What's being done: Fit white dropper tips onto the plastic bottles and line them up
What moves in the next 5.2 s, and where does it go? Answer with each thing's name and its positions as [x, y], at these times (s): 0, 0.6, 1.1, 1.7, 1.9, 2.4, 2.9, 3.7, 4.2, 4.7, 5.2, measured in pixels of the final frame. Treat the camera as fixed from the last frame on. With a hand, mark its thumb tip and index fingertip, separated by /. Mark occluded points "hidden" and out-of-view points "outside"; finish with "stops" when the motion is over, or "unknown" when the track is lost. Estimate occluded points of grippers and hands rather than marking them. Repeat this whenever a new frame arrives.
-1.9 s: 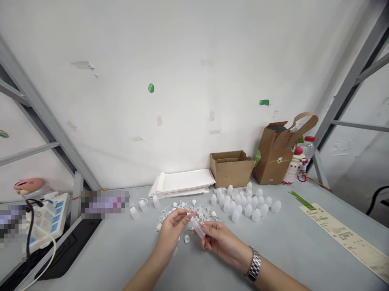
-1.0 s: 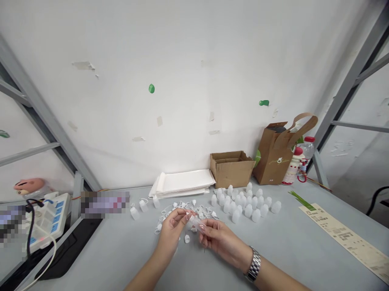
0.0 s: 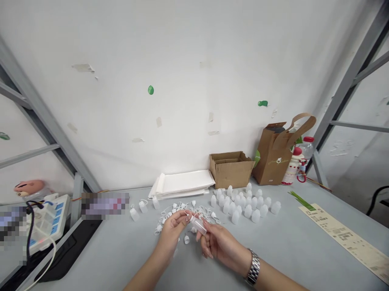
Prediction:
translucent plastic bottle: [199, 226] [199, 226] [199, 224] [197, 224] [198, 225] [198, 224] [202, 220] stops
white dropper tip with tether: [190, 217] [192, 215] [191, 215] [191, 217] [191, 221] [192, 222] [197, 219] [198, 224] [194, 213] stops
left hand: [191, 215]/[193, 215] [191, 214]/[193, 215] [192, 214]/[193, 216] [192, 215]/[192, 215] [193, 216]/[193, 216] [192, 215]/[193, 215] [196, 218]/[198, 219] [199, 224]/[197, 227] [195, 217]/[192, 208] [194, 216]/[194, 216] [196, 219]/[192, 225]
right hand: [203, 218]/[198, 239] [204, 217]/[198, 239] [198, 226]/[199, 234] [200, 222]/[196, 234] [202, 220]/[196, 236] [199, 223]/[194, 235] [206, 214]/[201, 229] [203, 216]/[204, 227] [201, 219]/[200, 229] stops

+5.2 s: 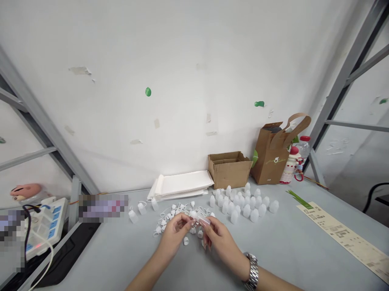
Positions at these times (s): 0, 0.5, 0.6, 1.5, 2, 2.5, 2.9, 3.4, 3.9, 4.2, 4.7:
left hand: [195, 220]/[191, 226] [191, 217]/[191, 217] [189, 215]/[189, 214] [183, 213]/[184, 216] [183, 213]/[183, 223] [184, 215]/[184, 223] [185, 215]/[184, 222] [185, 212]/[184, 220] [186, 214]/[187, 218] [186, 213]/[184, 224] [186, 213]/[183, 225]
right hand: [200, 220]/[200, 230] [209, 213]/[207, 226] [209, 213]/[208, 225] [205, 220]/[203, 232] [205, 222]/[202, 235] stops

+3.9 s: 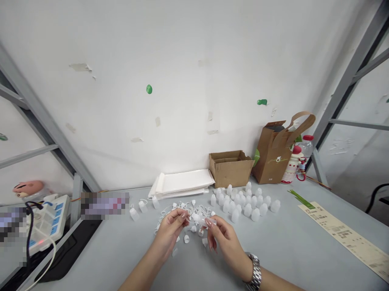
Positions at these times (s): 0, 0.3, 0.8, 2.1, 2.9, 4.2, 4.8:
left hand: [187, 213]/[188, 216] [187, 212]/[185, 222] stops

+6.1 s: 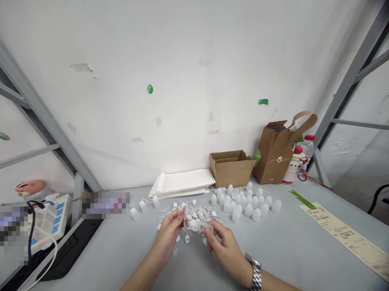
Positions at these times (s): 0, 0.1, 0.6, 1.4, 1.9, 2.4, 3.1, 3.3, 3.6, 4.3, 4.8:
left hand: [186, 210]/[184, 224] [186, 210]/[184, 224] [186, 209]/[183, 224] [186, 210]/[184, 225] [184, 209]/[185, 214] [185, 212]/[185, 210] [187, 212]/[187, 208] [187, 213]/[187, 209] [187, 212]/[186, 210] [186, 211]/[189, 211] [199, 224]/[200, 218]
right hand: [202, 228]/[204, 239] [202, 228]/[204, 239] [202, 230]/[203, 240] [201, 234]/[201, 238] [205, 230]/[203, 235] [205, 233]/[204, 238] [203, 236]/[204, 239] [204, 236]/[204, 239] [203, 237]/[204, 239] [202, 236]/[201, 231] [203, 233]/[199, 226]

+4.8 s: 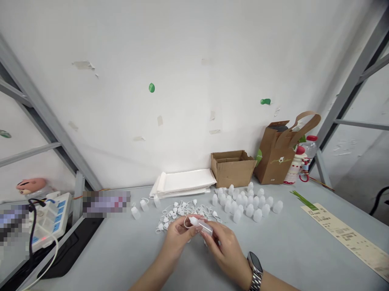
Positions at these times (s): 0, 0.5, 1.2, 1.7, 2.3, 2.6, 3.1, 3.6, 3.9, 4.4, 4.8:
translucent plastic bottle: [205, 227] [128, 198] [120, 225] [125, 224] stops
white dropper tip with tether: [193, 221] [132, 192] [123, 220] stops
translucent plastic bottle: [215, 200] [215, 200] [215, 200] [215, 200] [215, 200] [215, 201] [222, 201] [219, 205] [218, 209] [208, 217] [201, 222]
white dropper tip with tether: hidden hidden hidden hidden hidden hidden [181, 214] [182, 215] [185, 213] [188, 214] [190, 218]
left hand: [201, 224]/[201, 218] [140, 192]/[137, 185] [129, 221]/[127, 219] [160, 206]/[158, 202] [179, 213]/[183, 208] [183, 219]/[191, 215] [182, 215]/[184, 218] [183, 216]/[183, 212] [183, 215]/[188, 209] [189, 213]/[191, 212] [192, 215]/[194, 216]
right hand: [204, 233]/[201, 226] [202, 233]/[199, 224] [202, 235]/[197, 229] [204, 228]/[200, 223] [218, 201]/[212, 193] [221, 203]/[215, 204] [224, 200]/[222, 201] [226, 212]/[221, 214] [223, 214]/[219, 216] [210, 219]/[204, 212] [204, 225]/[202, 219]

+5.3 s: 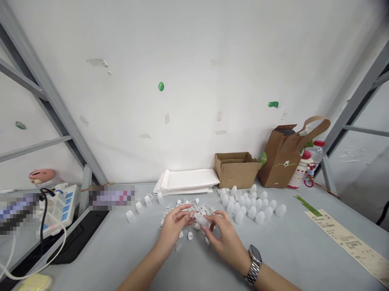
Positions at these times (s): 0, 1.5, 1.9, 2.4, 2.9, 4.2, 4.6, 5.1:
translucent plastic bottle: [203, 221] [204, 224] [204, 223] [203, 224] [202, 225] [204, 229] [202, 227] [199, 226]
white dropper tip with tether: [193, 212] [197, 212] [198, 215] [196, 214] [196, 216] [198, 220] [198, 218] [194, 216]
left hand: [192, 212]/[193, 206] [195, 218]/[198, 206] [198, 219]/[202, 211] [197, 217]/[198, 210] [198, 220]/[205, 213] [198, 222]/[206, 220] [198, 227]/[206, 218] [198, 218]/[199, 217]
right hand: [206, 226]/[204, 223] [205, 229]/[206, 231] [205, 228]/[207, 232] [202, 229]/[200, 224] [200, 229]/[197, 231] [202, 233]/[207, 242] [199, 232]/[204, 238] [200, 231]/[196, 233]

